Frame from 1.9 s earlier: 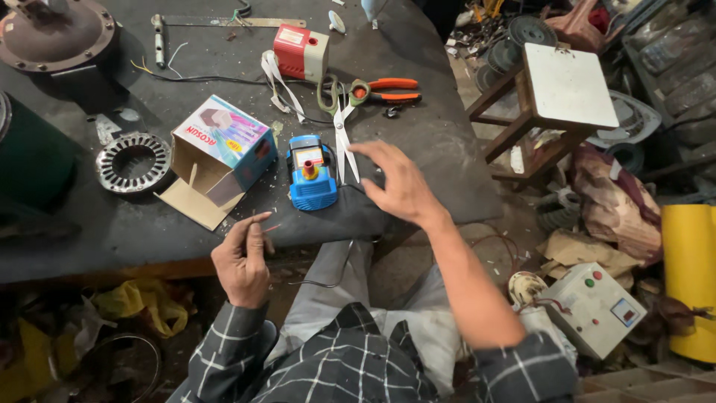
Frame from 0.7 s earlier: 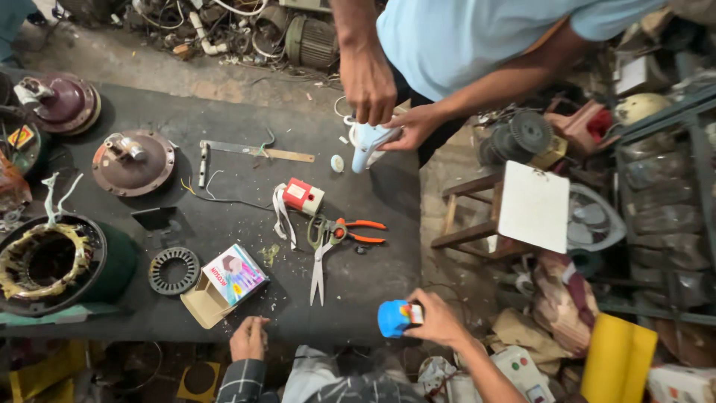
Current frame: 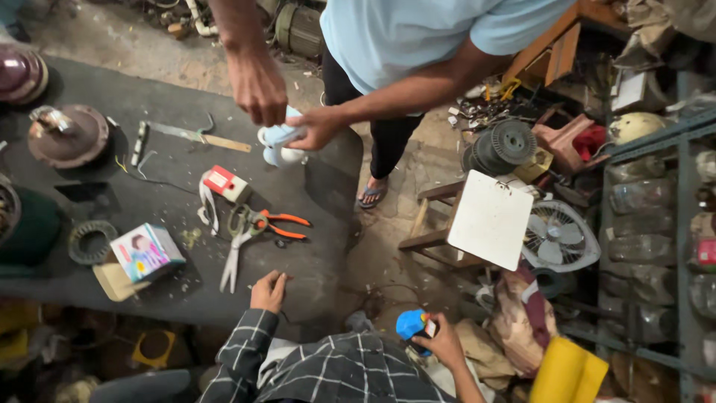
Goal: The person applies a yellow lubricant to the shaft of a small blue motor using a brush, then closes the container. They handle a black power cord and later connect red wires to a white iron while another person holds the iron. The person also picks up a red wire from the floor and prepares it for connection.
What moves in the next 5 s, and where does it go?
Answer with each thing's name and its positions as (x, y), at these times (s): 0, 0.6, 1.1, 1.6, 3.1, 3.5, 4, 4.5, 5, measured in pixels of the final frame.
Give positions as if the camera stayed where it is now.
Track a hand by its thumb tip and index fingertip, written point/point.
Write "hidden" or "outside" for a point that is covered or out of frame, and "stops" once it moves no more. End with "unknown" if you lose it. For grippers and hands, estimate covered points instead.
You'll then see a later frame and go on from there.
small blue pump motor: (415, 326) (410, 267) (300, 272) (292, 270) (282, 272) stops
left hand: (285, 274)/(290, 276) (284, 286)/(290, 285) (240, 288)/(246, 286) (228, 289)/(236, 289) (235, 318)/(241, 315) (245, 316)/(250, 311) (250, 311)/(254, 306) (250, 308)/(255, 304) (245, 307)/(250, 303)
right hand: (411, 337)/(429, 314) (406, 277)/(420, 251) (313, 278)/(311, 252) (319, 277)/(316, 246) (428, 284)/(429, 273) (424, 278)/(426, 267) (422, 275)/(422, 264) (420, 276)/(420, 266) (441, 227)/(461, 211)

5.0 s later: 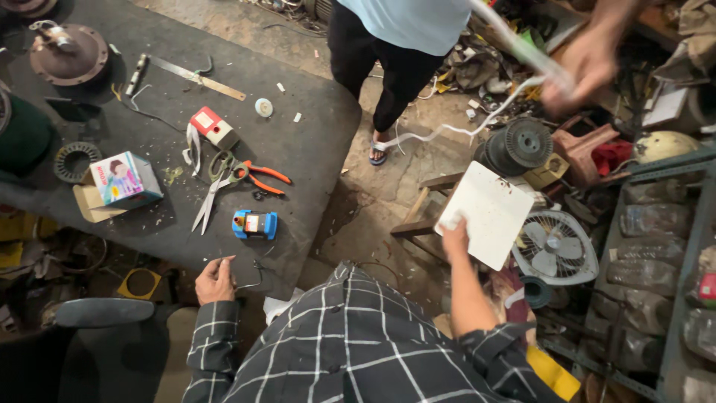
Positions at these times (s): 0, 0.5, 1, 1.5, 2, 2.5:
thin black power cord: (257, 272) (259, 270) (266, 273) (276, 278) hidden hidden
white iron cord with plug: (470, 131) (452, 134) (347, 125) (318, 117) stops
left hand: (226, 260)/(232, 257) (229, 261)/(235, 258) (238, 267)/(245, 265) (263, 273)/(268, 269) (304, 261)/(303, 258) (288, 258)/(293, 246)
right hand: (436, 217)/(460, 205) (424, 165)/(429, 160) (370, 102)/(366, 96) (336, 189)/(336, 175) (372, 364)/(378, 357) (362, 332)/(365, 322)

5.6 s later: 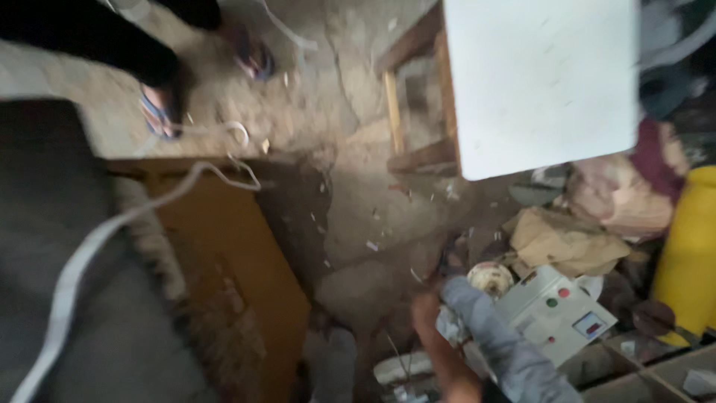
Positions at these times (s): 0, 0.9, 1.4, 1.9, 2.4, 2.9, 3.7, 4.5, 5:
long red wire: hidden (409, 195) (566, 161) (703, 12) (614, 92) hidden (611, 302) outside outside
left hand: (283, 371)/(279, 356) (395, 316)/(360, 280) (489, 267)/(487, 239) (465, 230)/(460, 207) (441, 274)/(426, 249) unknown
right hand: (422, 261)/(426, 255) (439, 255)/(419, 252) outside unknown

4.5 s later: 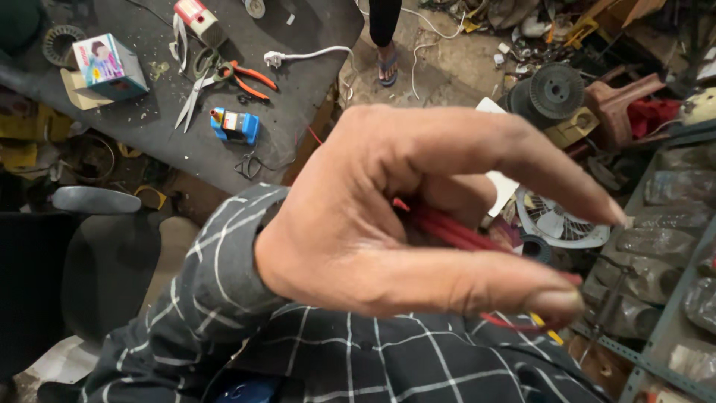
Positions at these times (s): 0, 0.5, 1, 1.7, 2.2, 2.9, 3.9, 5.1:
long red wire: (459, 235) (382, 262) (404, 222) (397, 122) (382, 142) (382, 165) (396, 208) (365, 153)
left hand: (534, 296)/(573, 208) (300, 302)/(329, 258) (286, 234)/(304, 241) (393, 126)/(395, 121) (373, 148)/(374, 138) (384, 168)/(401, 173) (265, 172)/(291, 161) (351, 162)/(373, 179)
right hand: (390, 185)/(383, 188) (375, 160)/(364, 166) (494, 107)/(490, 114) (411, 149)/(417, 148) (414, 175)/(412, 176) (413, 186)/(406, 183) (565, 207)/(562, 194) (359, 140)/(370, 131)

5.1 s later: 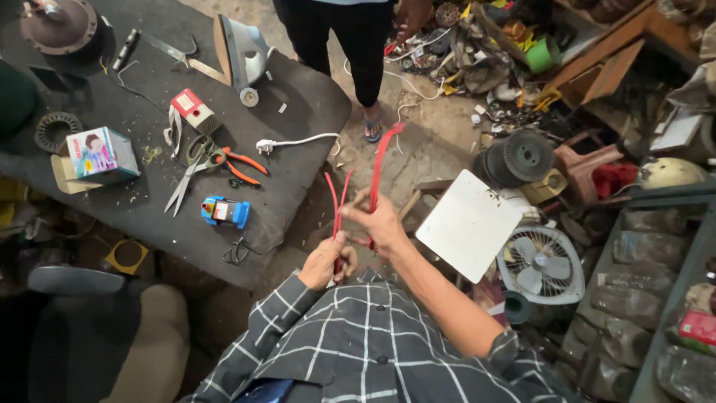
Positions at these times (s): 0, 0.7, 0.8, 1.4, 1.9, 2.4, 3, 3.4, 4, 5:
long red wire: (352, 224) (355, 205) (357, 208) (329, 270) (329, 255) (333, 284) (323, 288) stops
left hand: (339, 234)/(360, 247) (301, 206)/(317, 197) (296, 210)/(312, 202) (243, 237)/(280, 238) (233, 238)/(265, 239) (220, 257)/(256, 256) (213, 257)/(250, 255) (206, 258)/(245, 254) (207, 254)/(244, 251) (219, 253)/(253, 253)
right hand: (347, 213)/(357, 203) (410, 179)/(400, 182) (403, 180)/(395, 183) (352, 184)/(351, 178) (325, 193)/(324, 188) (291, 185)/(288, 175) (285, 189)/(282, 180) (283, 187)/(281, 179) (281, 187)/(279, 178) (276, 185)/(278, 181)

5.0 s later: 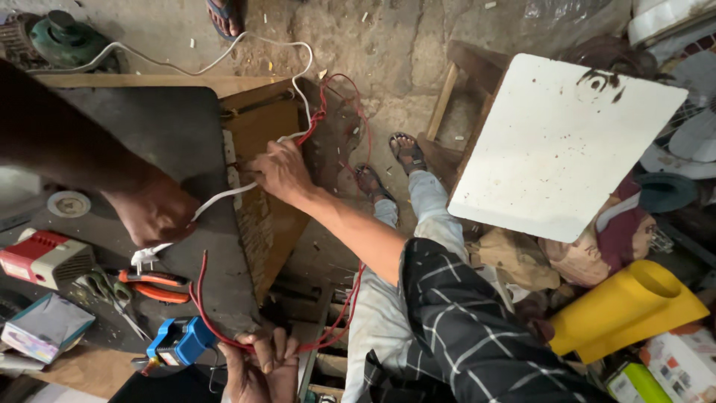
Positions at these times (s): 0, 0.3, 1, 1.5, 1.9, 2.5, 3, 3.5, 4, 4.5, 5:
long red wire: (355, 291) (354, 299) (353, 286) (359, 278) (313, 251) (291, 192) (282, 180) (282, 176) (269, 162) stops
left hand: (218, 347)/(247, 337) (220, 350)/(247, 341) (237, 333)/(261, 325) (264, 303)/(288, 294) (298, 247)/(318, 233) (296, 203)/(303, 184) (284, 197)/(295, 181) (278, 196)/(293, 183) (272, 171)/(294, 168) stops
right hand: (252, 175)/(250, 167) (245, 172)/(248, 166) (255, 153)/(248, 150) (295, 153)/(291, 142) (293, 237)/(294, 239) (270, 151)/(283, 158) (249, 141)/(267, 151) (250, 122)/(266, 132) (243, 139)/(260, 140) (247, 141)/(264, 142) (249, 142)/(265, 143)

